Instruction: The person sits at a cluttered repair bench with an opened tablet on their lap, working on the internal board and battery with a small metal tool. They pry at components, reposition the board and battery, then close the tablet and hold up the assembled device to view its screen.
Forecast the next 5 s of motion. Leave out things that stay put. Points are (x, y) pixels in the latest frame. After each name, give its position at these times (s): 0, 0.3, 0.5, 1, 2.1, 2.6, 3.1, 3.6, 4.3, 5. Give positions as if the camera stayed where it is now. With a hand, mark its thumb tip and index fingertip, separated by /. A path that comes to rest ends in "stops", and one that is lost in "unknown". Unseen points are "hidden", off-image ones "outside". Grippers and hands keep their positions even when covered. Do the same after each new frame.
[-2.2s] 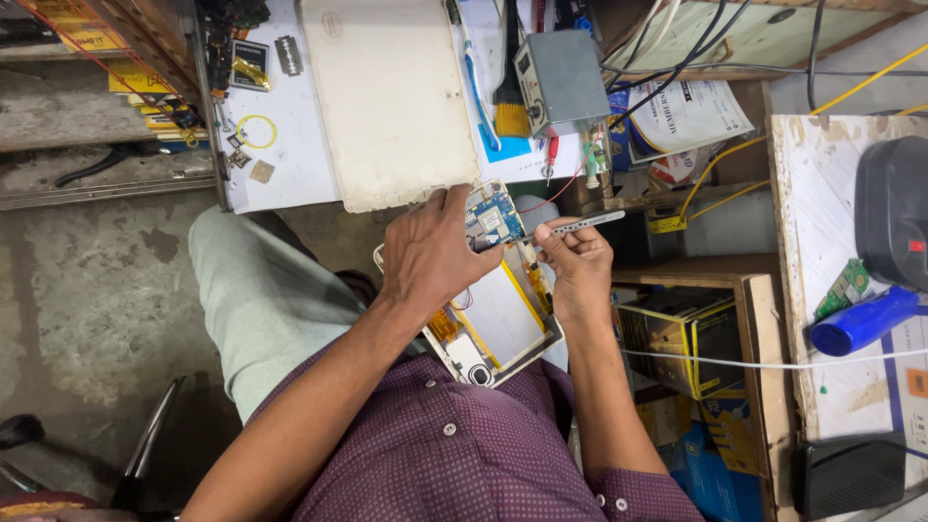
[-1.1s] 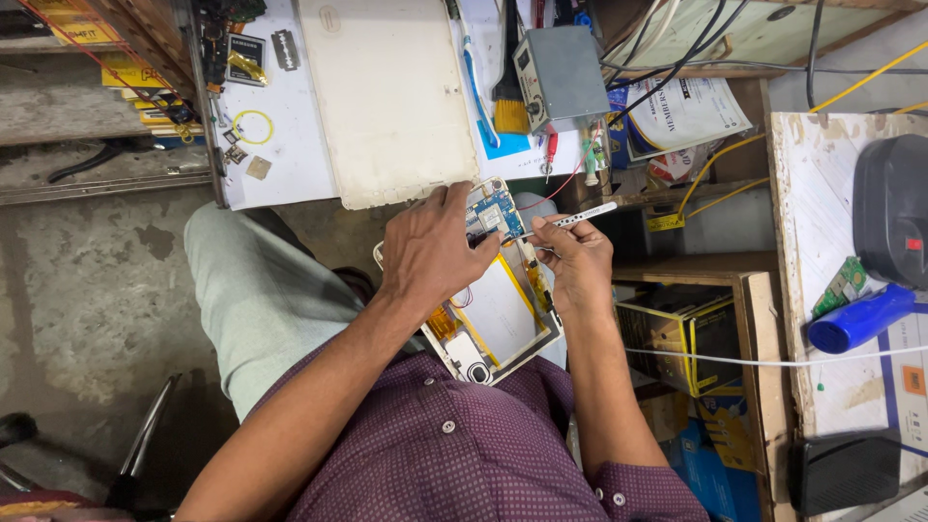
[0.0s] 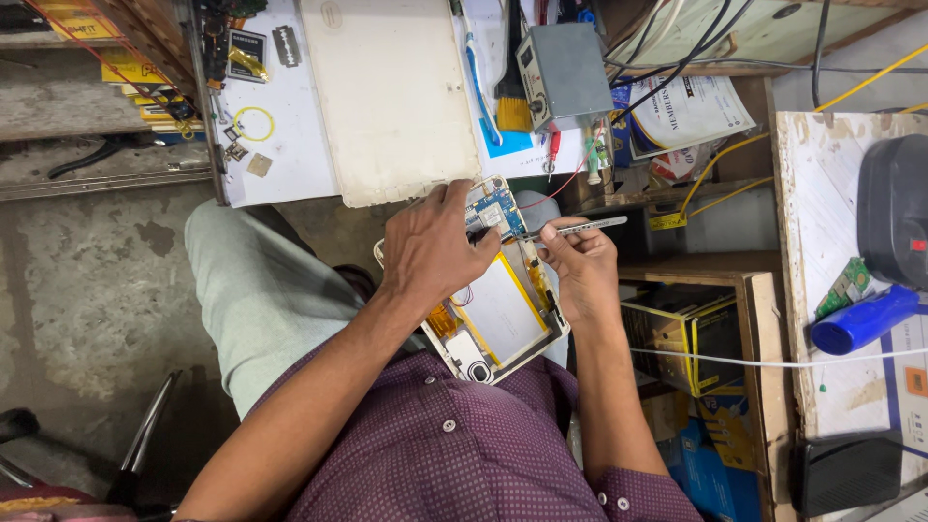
opened white tablet: (477, 284) (477, 284) (477, 284) (477, 285) (473, 284) (470, 285) (468, 284) (474, 284) (468, 287) (450, 282)
metal tweezers: (571, 229) (568, 226) (566, 223) (563, 221) (565, 230) (565, 234) (564, 236) (562, 239) (560, 240) (551, 317)
left hand: (492, 233)/(463, 183) (491, 234)/(462, 183) (490, 234)/(461, 185) (495, 236)/(463, 185) (495, 244)/(463, 188) (490, 239)/(461, 182) (494, 241)/(464, 186) (492, 245)/(463, 178) (471, 235)/(445, 185) (382, 224)/(370, 219)
right hand: (549, 228)/(551, 226) (542, 226)/(544, 225) (538, 225)/(542, 223) (538, 224)/(543, 222) (540, 230)/(545, 228) (537, 231)/(543, 230) (537, 233)/(541, 232) (535, 236)/(540, 233) (533, 231)/(535, 233) (519, 318)/(519, 296)

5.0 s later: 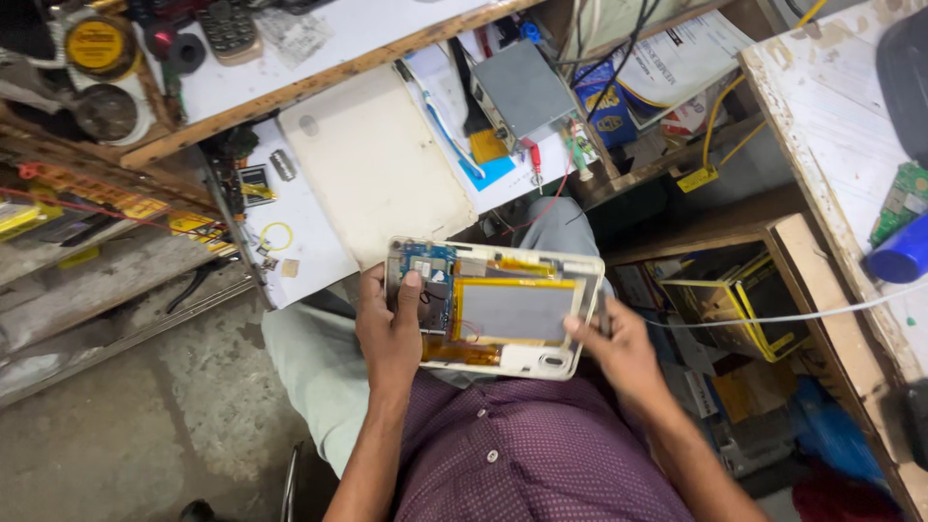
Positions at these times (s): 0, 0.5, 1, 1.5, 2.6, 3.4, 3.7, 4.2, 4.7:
opened white tablet: (493, 309) (486, 272) (520, 298) (517, 302) (524, 295) (527, 295) stops
metal tweezers: (603, 313) (495, 170) (513, 212) (511, 213) (536, 346) (516, 351) stops
left hand: (414, 278)/(405, 275) (441, 349)/(452, 330) (472, 345)/(455, 290) (476, 330)/(484, 310) (488, 330)/(493, 297) (491, 359)/(490, 301) (490, 360)/(492, 300) (489, 354)/(493, 297) (492, 353)/(494, 294)
right hand: (571, 324)/(566, 301) (498, 209)/(495, 171) (517, 241)/(504, 206) (513, 226)/(507, 202) (522, 352)/(519, 339) (501, 362)/(499, 344) (499, 355)/(500, 340) stops

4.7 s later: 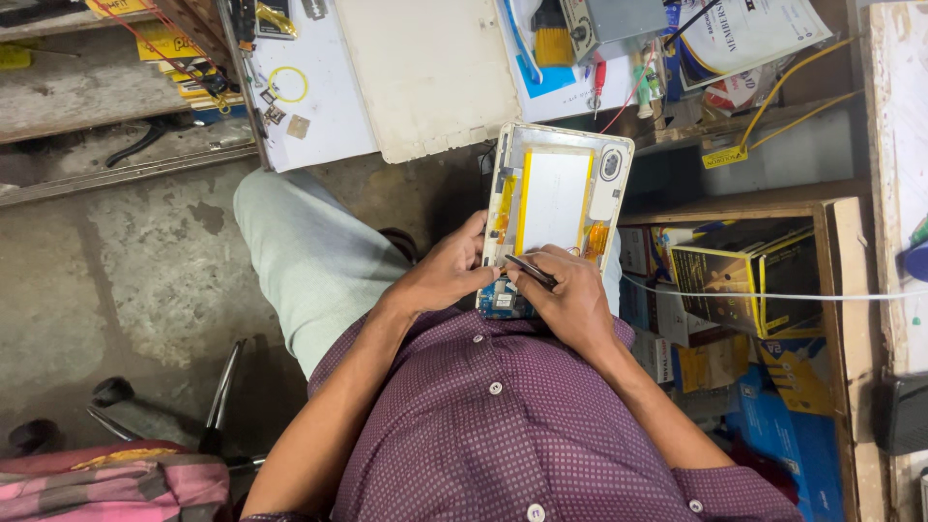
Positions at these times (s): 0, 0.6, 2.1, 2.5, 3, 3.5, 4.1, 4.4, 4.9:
metal tweezers: (529, 270) (530, 272) (526, 276) (527, 276) (522, 295) (547, 285) (612, 266) (587, 262) (573, 265)
right hand: (513, 277)/(513, 262) (520, 278)/(519, 260) (518, 279)/(517, 263) (521, 279)/(519, 261) (523, 292)/(514, 272) (527, 281)/(527, 263) (618, 240)/(580, 265) (598, 256)/(586, 254) (578, 261)/(579, 256)

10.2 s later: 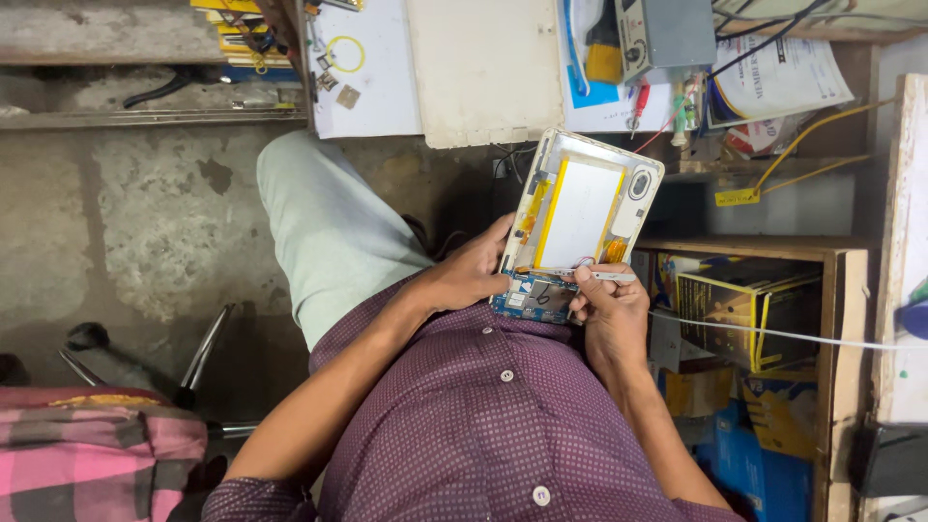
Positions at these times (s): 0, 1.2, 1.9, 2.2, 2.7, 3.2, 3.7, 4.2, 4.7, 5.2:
left hand: (512, 284)/(535, 213) (523, 286)/(540, 214) (525, 286)/(542, 215) (526, 287)/(542, 215) (527, 285)/(541, 215) stops

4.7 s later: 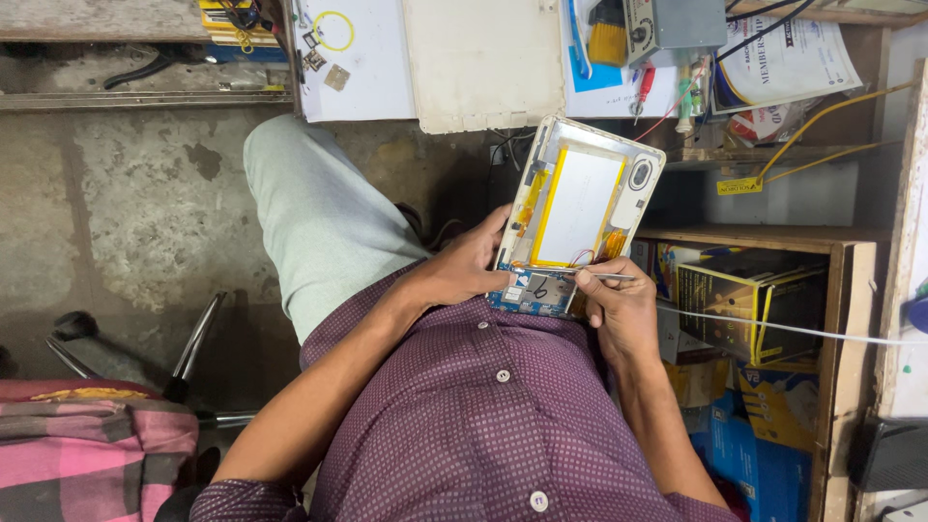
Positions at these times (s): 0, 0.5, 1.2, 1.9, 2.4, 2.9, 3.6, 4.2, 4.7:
left hand: (516, 278)/(530, 205) (517, 278)/(532, 206) (516, 278)/(531, 204) (518, 278)/(531, 205) (519, 278)/(533, 205) (519, 276)/(532, 204) (525, 261)/(534, 205) stops

